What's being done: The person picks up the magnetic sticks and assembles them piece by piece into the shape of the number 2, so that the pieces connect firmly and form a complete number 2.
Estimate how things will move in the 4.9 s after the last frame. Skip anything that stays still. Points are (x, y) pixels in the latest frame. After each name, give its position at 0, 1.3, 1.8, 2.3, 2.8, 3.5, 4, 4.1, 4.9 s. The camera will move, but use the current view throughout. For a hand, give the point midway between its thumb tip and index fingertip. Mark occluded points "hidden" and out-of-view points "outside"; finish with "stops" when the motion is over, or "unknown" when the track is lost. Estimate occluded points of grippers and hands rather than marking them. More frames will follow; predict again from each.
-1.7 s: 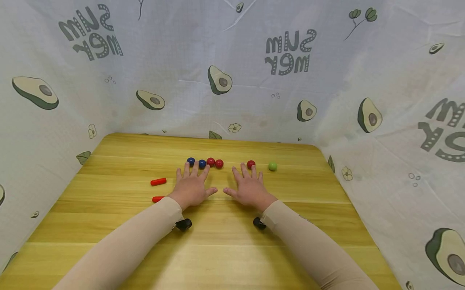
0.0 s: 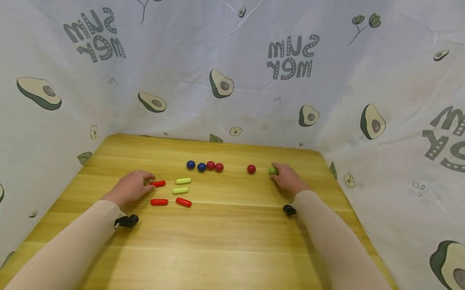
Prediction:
red magnetic stick: (158, 184) (159, 179) (174, 176) (194, 175) (210, 178) (224, 179) (231, 181) (232, 181) (235, 182)
green magnetic ball: (273, 171) (270, 178) (264, 181) (261, 181) (256, 181) (251, 181) (249, 181) stops
left hand: (162, 184) (164, 182) (179, 178) (199, 178) (216, 179) (230, 181) (237, 182) (238, 182) (241, 183)
right hand: (281, 169) (276, 181) (270, 182) (268, 185) (263, 184) (257, 183) (255, 184) stops

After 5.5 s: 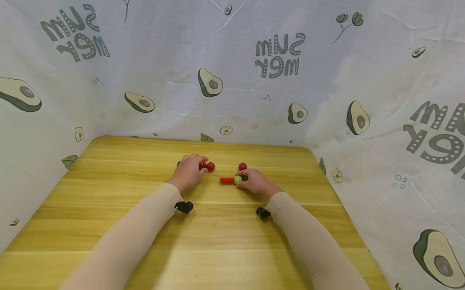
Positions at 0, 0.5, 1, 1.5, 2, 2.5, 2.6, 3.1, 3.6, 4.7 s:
blue magnetic ball: (179, 164) (179, 164) (181, 165) (181, 165) (180, 163) (182, 165) (183, 166) (190, 173) (196, 177) (207, 180)
left hand: (215, 166) (193, 162) (191, 164) (190, 164) (190, 163) (191, 166) (192, 167) (198, 174) (205, 178) (216, 181)

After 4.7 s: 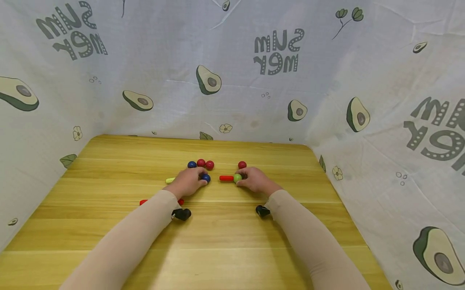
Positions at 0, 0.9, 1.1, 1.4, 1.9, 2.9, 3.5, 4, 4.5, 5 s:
left hand: (215, 179) (224, 179) stops

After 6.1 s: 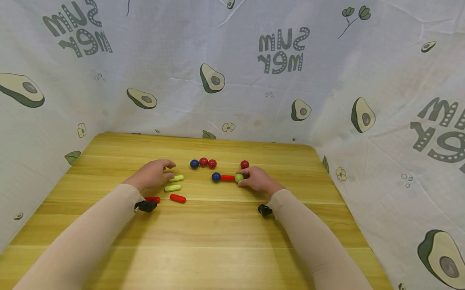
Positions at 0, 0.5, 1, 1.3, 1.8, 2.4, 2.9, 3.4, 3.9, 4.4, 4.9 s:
yellow-green magnetic stick: (176, 178) (176, 178) (176, 178) (176, 178) (176, 178) (184, 178) (201, 184) (219, 190) (227, 189) (228, 187) (230, 186)
left hand: (182, 172) (182, 176) (183, 179) (183, 180) (182, 179) (190, 180) (207, 187) (226, 193) (235, 192) (237, 189) (238, 188)

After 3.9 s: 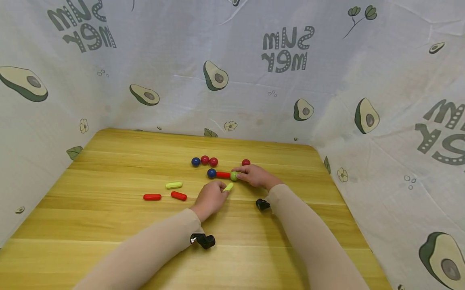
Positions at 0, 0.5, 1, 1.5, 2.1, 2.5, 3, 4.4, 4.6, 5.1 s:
left hand: (236, 191) (238, 187) (239, 187) (242, 189) (244, 189) (244, 190) (241, 186) (203, 160) stops

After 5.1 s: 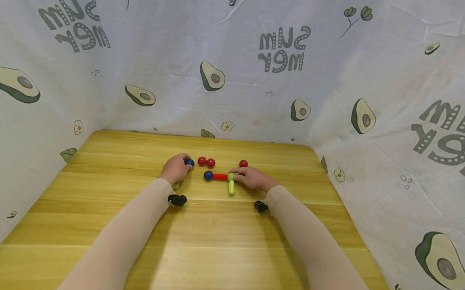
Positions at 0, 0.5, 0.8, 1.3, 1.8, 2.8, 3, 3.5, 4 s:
blue magnetic ball: (190, 163) (190, 164) (193, 168) (208, 187) (217, 199) (226, 203) (227, 203) (228, 201) (229, 198)
left hand: (198, 162) (198, 164) (203, 168) (217, 188) (227, 200) (236, 205) (237, 205) (238, 202) (239, 201)

